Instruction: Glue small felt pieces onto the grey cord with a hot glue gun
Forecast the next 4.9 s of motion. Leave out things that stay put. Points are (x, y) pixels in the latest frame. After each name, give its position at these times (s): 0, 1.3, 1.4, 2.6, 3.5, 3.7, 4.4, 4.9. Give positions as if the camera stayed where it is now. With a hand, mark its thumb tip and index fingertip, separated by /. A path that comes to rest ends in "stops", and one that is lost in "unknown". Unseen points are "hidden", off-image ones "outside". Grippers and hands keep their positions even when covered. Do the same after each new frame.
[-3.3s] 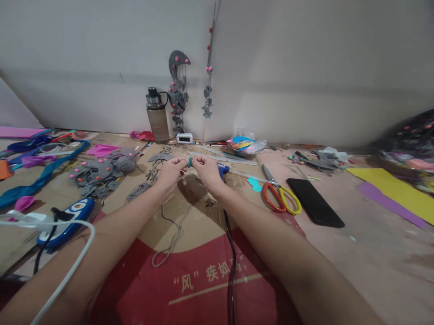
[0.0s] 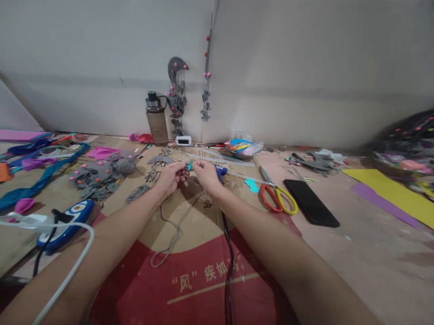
small teal felt star: (189, 167) (185, 166) (185, 166) (182, 164) stops
blue hot glue gun: (221, 172) (221, 172) (221, 172) (214, 159) (198, 163) stops
left hand: (187, 164)/(187, 166) (185, 164)/(182, 167) (185, 164)/(181, 167) (182, 162)/(179, 164) stops
right hand: (193, 164)/(191, 169) (190, 164)/(190, 163) (192, 162)/(191, 162) (211, 165)/(210, 164) (200, 174)/(199, 166) stops

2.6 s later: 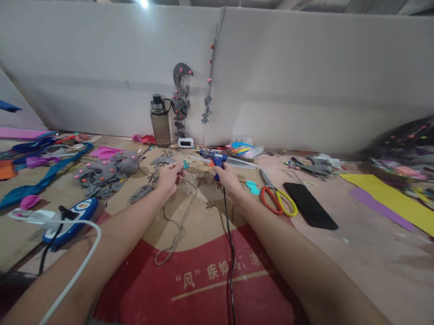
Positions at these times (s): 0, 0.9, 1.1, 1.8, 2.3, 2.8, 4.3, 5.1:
small teal felt star: (185, 165) (182, 163) (183, 163) (183, 164) (183, 164) (184, 163) (184, 164) (202, 166)
blue hot glue gun: (217, 161) (202, 164) (203, 164) (202, 164) (202, 165) (203, 164) (216, 163) hidden
left hand: (185, 163)/(182, 165) (181, 161)/(179, 163) (182, 162)/(180, 164) (182, 161)/(180, 164) (182, 162)/(181, 165) (182, 161)/(181, 164) (183, 162)/(181, 163) (200, 168)/(198, 169)
right hand: (213, 166)/(212, 166) (203, 174)/(202, 167) (203, 174)/(203, 166) (203, 175)/(203, 166) (203, 175)/(203, 166) (203, 174)/(203, 166) (214, 168)/(216, 170) (204, 165)/(203, 169)

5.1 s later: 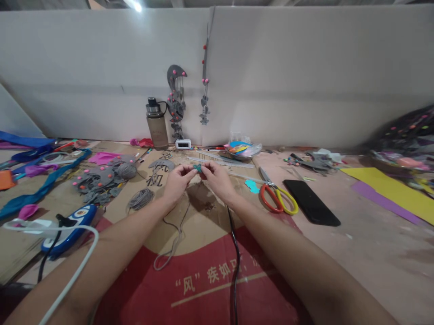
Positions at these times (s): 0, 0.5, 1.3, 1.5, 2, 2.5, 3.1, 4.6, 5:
small teal felt star: (199, 168) (197, 177) (198, 181) (196, 177) (193, 172) (194, 170) (195, 172) (200, 173) (200, 172)
grey cord: (177, 237) (180, 239) (180, 238) (179, 238) (180, 238) (180, 237) (184, 240) stops
left hand: (197, 170)/(195, 171) (197, 170)/(195, 174) (198, 177)/(195, 180) (197, 175)/(193, 177) (197, 174)/(195, 171) (197, 173)/(193, 171) (199, 175)/(197, 170) (207, 177)/(206, 180) (201, 175)/(199, 176)
right hand: (201, 167)/(200, 170) (199, 171)/(195, 171) (200, 175)/(197, 173) (200, 174)/(198, 176) (200, 171)/(200, 175) (202, 168)/(202, 173) (203, 167)/(204, 174) (199, 168)/(204, 182) (204, 163)/(206, 183)

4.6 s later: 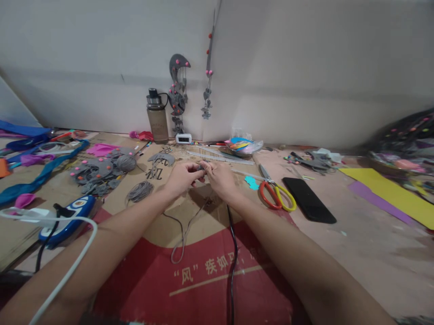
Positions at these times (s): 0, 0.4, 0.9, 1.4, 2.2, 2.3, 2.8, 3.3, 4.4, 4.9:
left hand: (208, 171)/(206, 175) (201, 169)/(200, 170) (200, 166)/(197, 168) (202, 167)/(199, 168) (202, 167)/(198, 167) (203, 168)/(201, 165) (198, 164)/(196, 167) (197, 163)/(195, 167) (200, 165)/(199, 166) (200, 165)/(198, 168)
right hand: (200, 162)/(204, 176) (205, 157)/(206, 177) (200, 164)/(200, 167) (202, 163)/(202, 168) (202, 164)/(202, 168) (203, 164)/(203, 169) (200, 167)/(200, 166) (199, 166)/(199, 172) stops

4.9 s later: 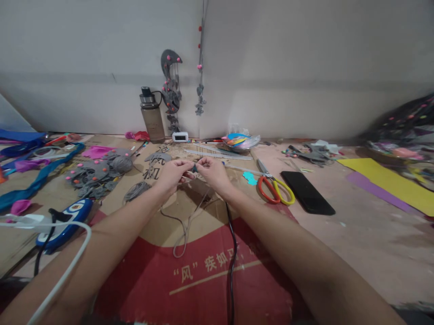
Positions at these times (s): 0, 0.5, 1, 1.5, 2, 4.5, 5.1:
small teal felt star: (194, 168) (193, 168) (193, 168) (195, 169) (196, 168) (177, 159) (180, 161)
grey cord: (185, 228) (185, 229) (184, 230) (185, 230) (185, 229) (192, 219) (192, 219)
blue hot glue gun: (222, 164) (222, 164) (222, 164) (222, 164) (222, 164) (198, 163) (199, 164)
left hand: (196, 163)/(194, 167) (194, 163)/(192, 165) (193, 165)/(192, 167) (195, 165)/(193, 167) (197, 166)/(196, 168) (175, 159)/(171, 160) (177, 160)/(174, 161)
right hand: (196, 165)/(197, 167) (195, 164)/(197, 165) (195, 166)/(197, 165) (196, 166)/(198, 168) (198, 168)/(199, 168) (199, 174)/(197, 167) (199, 175)/(197, 169)

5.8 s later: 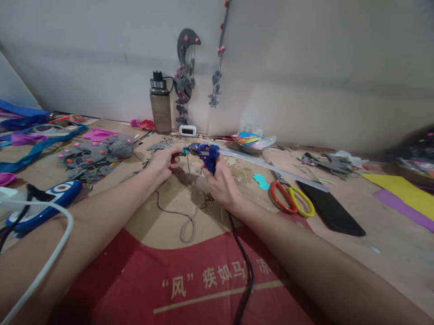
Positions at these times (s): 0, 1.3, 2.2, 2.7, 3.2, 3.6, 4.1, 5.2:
small teal felt star: (185, 152) (184, 152) (186, 152) (195, 154) (198, 154) (198, 155) (200, 157) (204, 158)
blue hot glue gun: (206, 153) (206, 155) (226, 156) (242, 165) stops
left hand: (182, 149)/(178, 150) (182, 149)/(178, 150) (185, 149)/(182, 151) (193, 152)/(192, 154) (197, 151)/(195, 154) (198, 153)/(194, 156) (199, 154)/(196, 157) (202, 155)/(201, 157)
right hand: (204, 168)/(204, 158) (204, 169)/(205, 159) (223, 161)/(225, 166) (199, 157)/(207, 152) (203, 155)/(206, 153) (203, 154)/(205, 162) (204, 157)/(205, 164) (207, 157)/(208, 160)

